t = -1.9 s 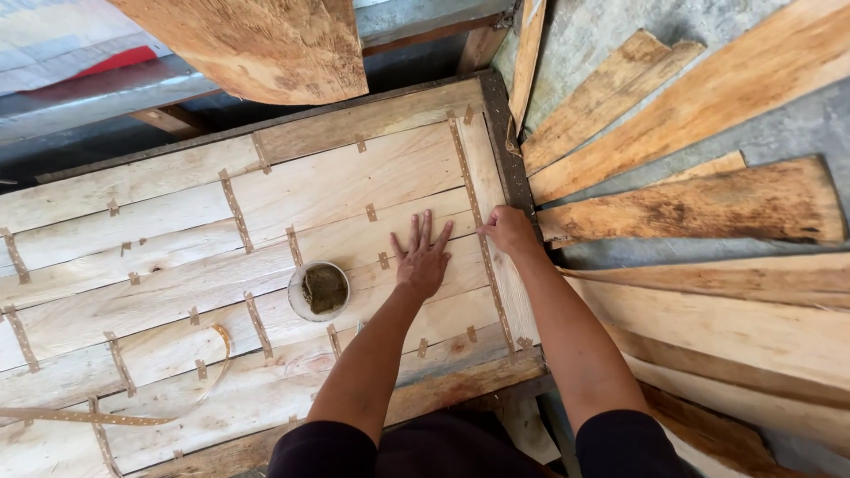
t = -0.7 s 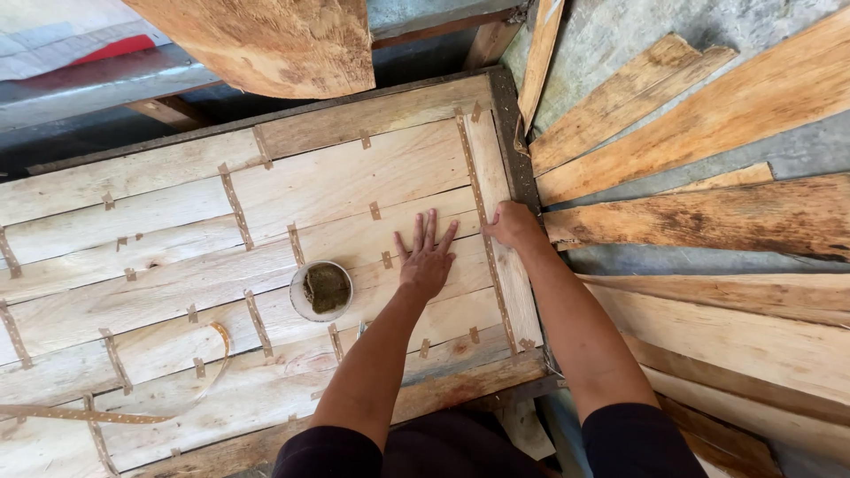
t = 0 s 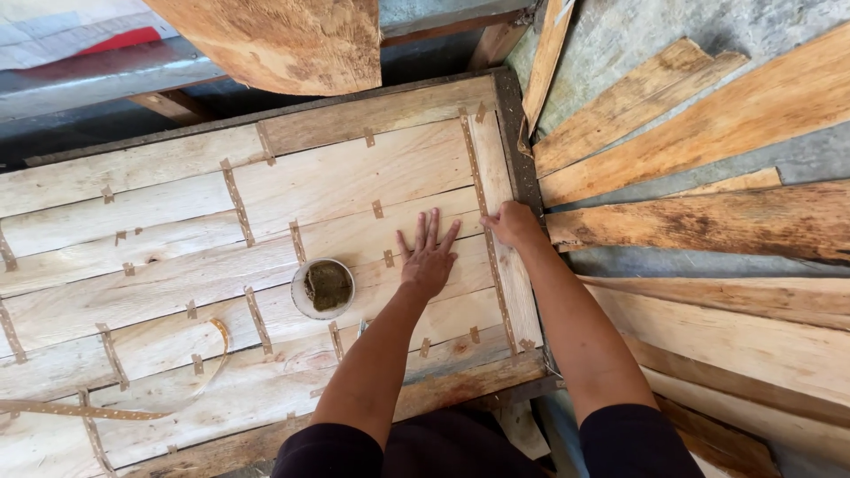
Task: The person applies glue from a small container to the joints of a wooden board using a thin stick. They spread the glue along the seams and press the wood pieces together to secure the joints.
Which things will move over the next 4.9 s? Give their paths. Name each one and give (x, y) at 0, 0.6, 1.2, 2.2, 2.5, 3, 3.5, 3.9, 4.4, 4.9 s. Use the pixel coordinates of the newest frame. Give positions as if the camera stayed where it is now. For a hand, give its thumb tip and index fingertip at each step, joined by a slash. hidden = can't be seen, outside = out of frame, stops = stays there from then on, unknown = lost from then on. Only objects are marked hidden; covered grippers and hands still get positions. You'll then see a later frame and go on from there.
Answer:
long strip of brown paper tape: (73, 410) (73, 410) (73, 410) (73, 410) (73, 410) (73, 410) (73, 410) (73, 410) outside outside
left hand: (455, 254)/(458, 221) (455, 256)/(458, 223) (454, 255)/(458, 222) (455, 258)/(458, 223) (453, 262)/(457, 225) (419, 283)/(425, 264) (367, 347)/(365, 341) (314, 361)/(308, 361) (274, 368)/(275, 374) (295, 411)/(292, 403)
right hand: (479, 221)/(498, 223) (479, 208)/(480, 179) (480, 216)/(482, 181) (489, 266)/(495, 231) (476, 269)/(489, 239) (456, 296)/(457, 276) (388, 355)/(397, 354) (363, 367)/(356, 353) (285, 409)/(280, 395) (300, 406)/(307, 400)

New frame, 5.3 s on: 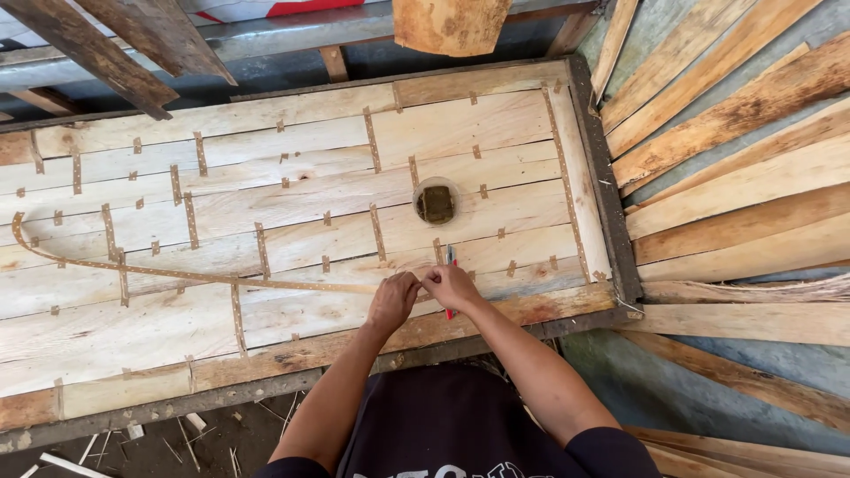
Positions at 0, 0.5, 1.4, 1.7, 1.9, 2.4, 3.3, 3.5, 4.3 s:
short piece of brown paper tape: hidden (445, 267) (442, 228) (436, 209) (435, 196) (433, 192) (428, 201) (428, 200) (425, 206)
left hand: (418, 284)/(412, 289) (407, 276)/(401, 247) (438, 232)/(436, 240) (431, 213)/(426, 217) (432, 202)/(427, 203) (426, 199)/(422, 199) (421, 208)/(414, 208) (420, 207)/(414, 208) (414, 216)/(409, 218)
right hand: (422, 282)/(427, 288) (444, 272)/(446, 256) (448, 223)/(454, 217) (445, 204)/(449, 199) (443, 194)/(446, 188) (440, 188)/(443, 183) (426, 199)/(443, 191) (423, 200)/(442, 192) (431, 199)/(441, 198)

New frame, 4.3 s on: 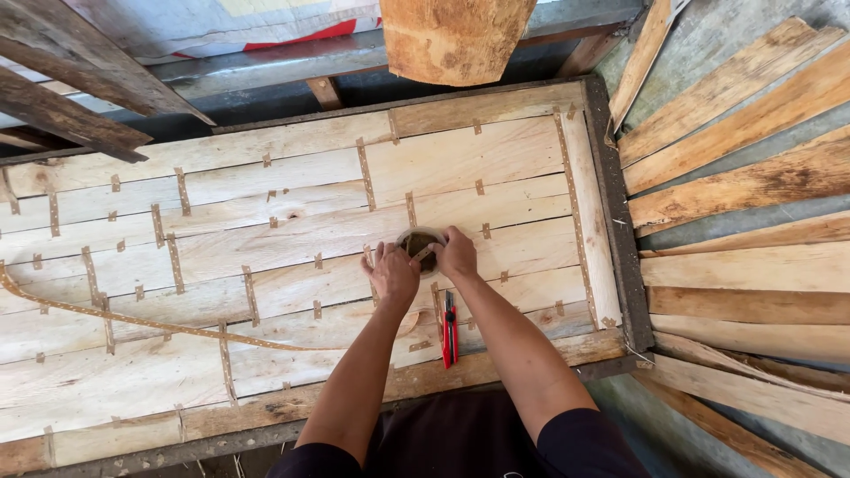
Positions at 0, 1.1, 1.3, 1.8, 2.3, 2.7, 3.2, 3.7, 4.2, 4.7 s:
short piece of brown paper tape: (424, 251) (470, 246) (486, 237) (528, 198) (558, 132) (580, 96) (584, 100) stops
left hand: (412, 263)/(407, 264) (457, 258)/(451, 257) (477, 247)/(472, 246) (519, 199)/(513, 199) (548, 128)/(538, 129) (571, 91)/(562, 89) (573, 91)/(563, 88) (580, 95)/(559, 78) stops
right hand: (430, 244)/(441, 241) (482, 242)/(482, 245) (497, 236)/(498, 238) (537, 200)/(536, 205) (569, 136)/(568, 142) (588, 101)/(588, 106) (586, 106)/(588, 105) (584, 108)/(588, 109) (581, 109)/(585, 110) (584, 109)/(592, 108)

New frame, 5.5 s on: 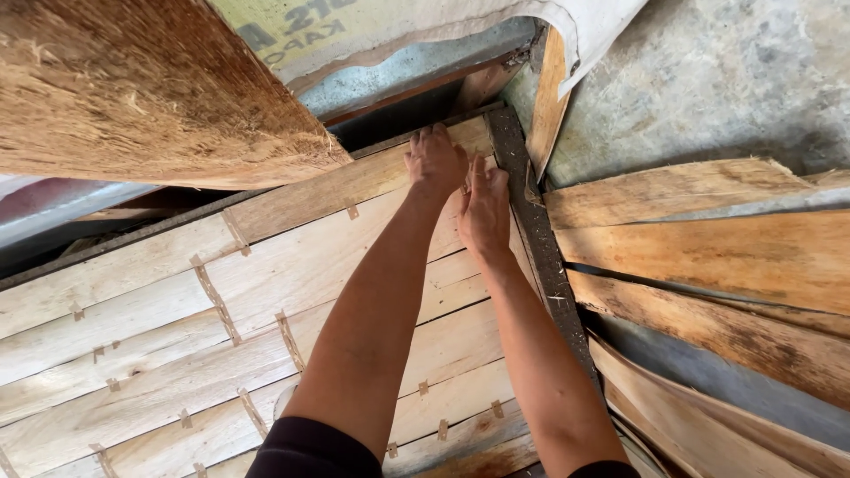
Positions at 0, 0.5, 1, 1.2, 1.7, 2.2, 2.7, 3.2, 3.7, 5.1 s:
short piece of brown paper tape: (470, 157) (462, 156) hidden hidden hidden (425, 172) (427, 175) stops
left hand: (458, 149)/(440, 134) (451, 144)/(441, 138) (449, 147)/(444, 141) (455, 150)/(451, 144) (454, 161)/(448, 158) (424, 211)/(406, 177) (423, 215)/(412, 182) (420, 214)/(408, 182) (425, 209)/(402, 177) (413, 220)/(398, 178)
right hand: (467, 186)/(481, 149) (456, 189)/(474, 148) (446, 184)/(469, 149) (436, 192)/(467, 145) (447, 196)/(466, 151) (454, 203)/(470, 150) (459, 210)/(463, 157) (455, 207)/(466, 155) (428, 208)/(452, 158) (459, 200)/(459, 168)

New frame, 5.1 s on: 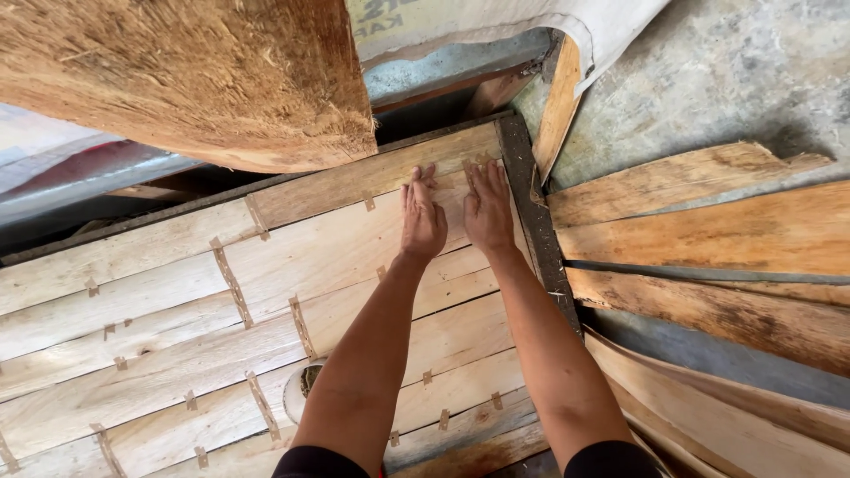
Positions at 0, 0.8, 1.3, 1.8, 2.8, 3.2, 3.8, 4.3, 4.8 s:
short piece of brown paper tape: (442, 167) (445, 166) (445, 168) (445, 167) (442, 167) (443, 170) (435, 188) (400, 277) (383, 374)
left hand: (430, 207)/(420, 165) (432, 209)/(431, 168) (432, 207)/(430, 169) (433, 206)/(430, 167) (430, 206)/(426, 168) (432, 207)/(419, 166) (429, 202)/(425, 180) (392, 288)/(393, 284) (370, 387)/(372, 377)
right hand: (474, 191)/(475, 161) (473, 199)/(491, 162) (476, 189)/(495, 157) (479, 195)/(491, 162) (464, 200)/(491, 155) (470, 197)/(485, 154) (413, 289)/(431, 251) (418, 287)/(430, 249) (388, 376)/(390, 366)

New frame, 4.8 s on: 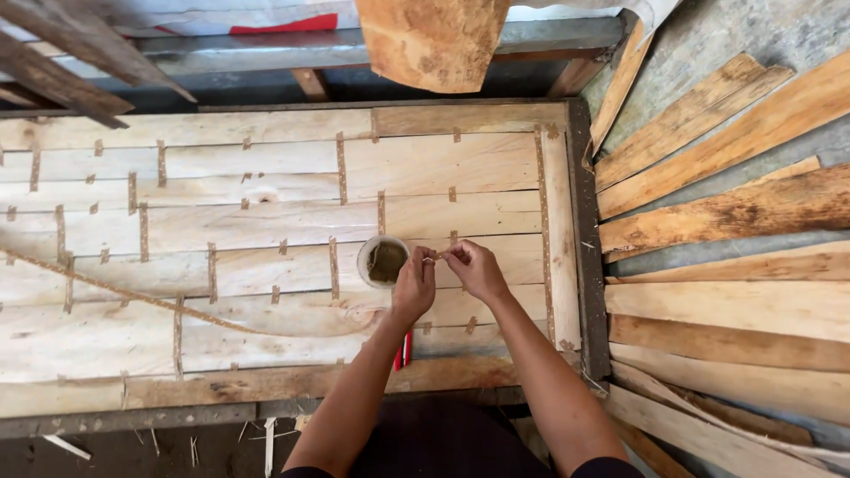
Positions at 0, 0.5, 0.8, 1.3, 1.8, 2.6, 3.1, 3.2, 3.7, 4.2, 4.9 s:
short piece of brown paper tape: (440, 255) (408, 288) (393, 303) (403, 280) (384, 264) (387, 261) (402, 262) (405, 261) (429, 264) (444, 279) (494, 268)
left hand: (428, 259)/(430, 255) (400, 295)/(402, 287) (386, 304)/(387, 295) (358, 293)/(353, 275) (362, 295)/(360, 270) (361, 289)/(350, 265) (362, 282)/(355, 265) (361, 283)/(354, 267) (353, 300)/(347, 291) (375, 338)/(372, 318) (430, 337)/(431, 322)
right hand: (443, 256)/(445, 254) (414, 289)/(419, 271) (400, 300)/(403, 298) (408, 281)/(412, 279) (388, 265)/(395, 262) (393, 262)/(396, 257) (398, 263)/(409, 248) (400, 267)/(412, 251) (430, 288)/(436, 269) (444, 317)/(452, 282) (487, 313)/(500, 275)

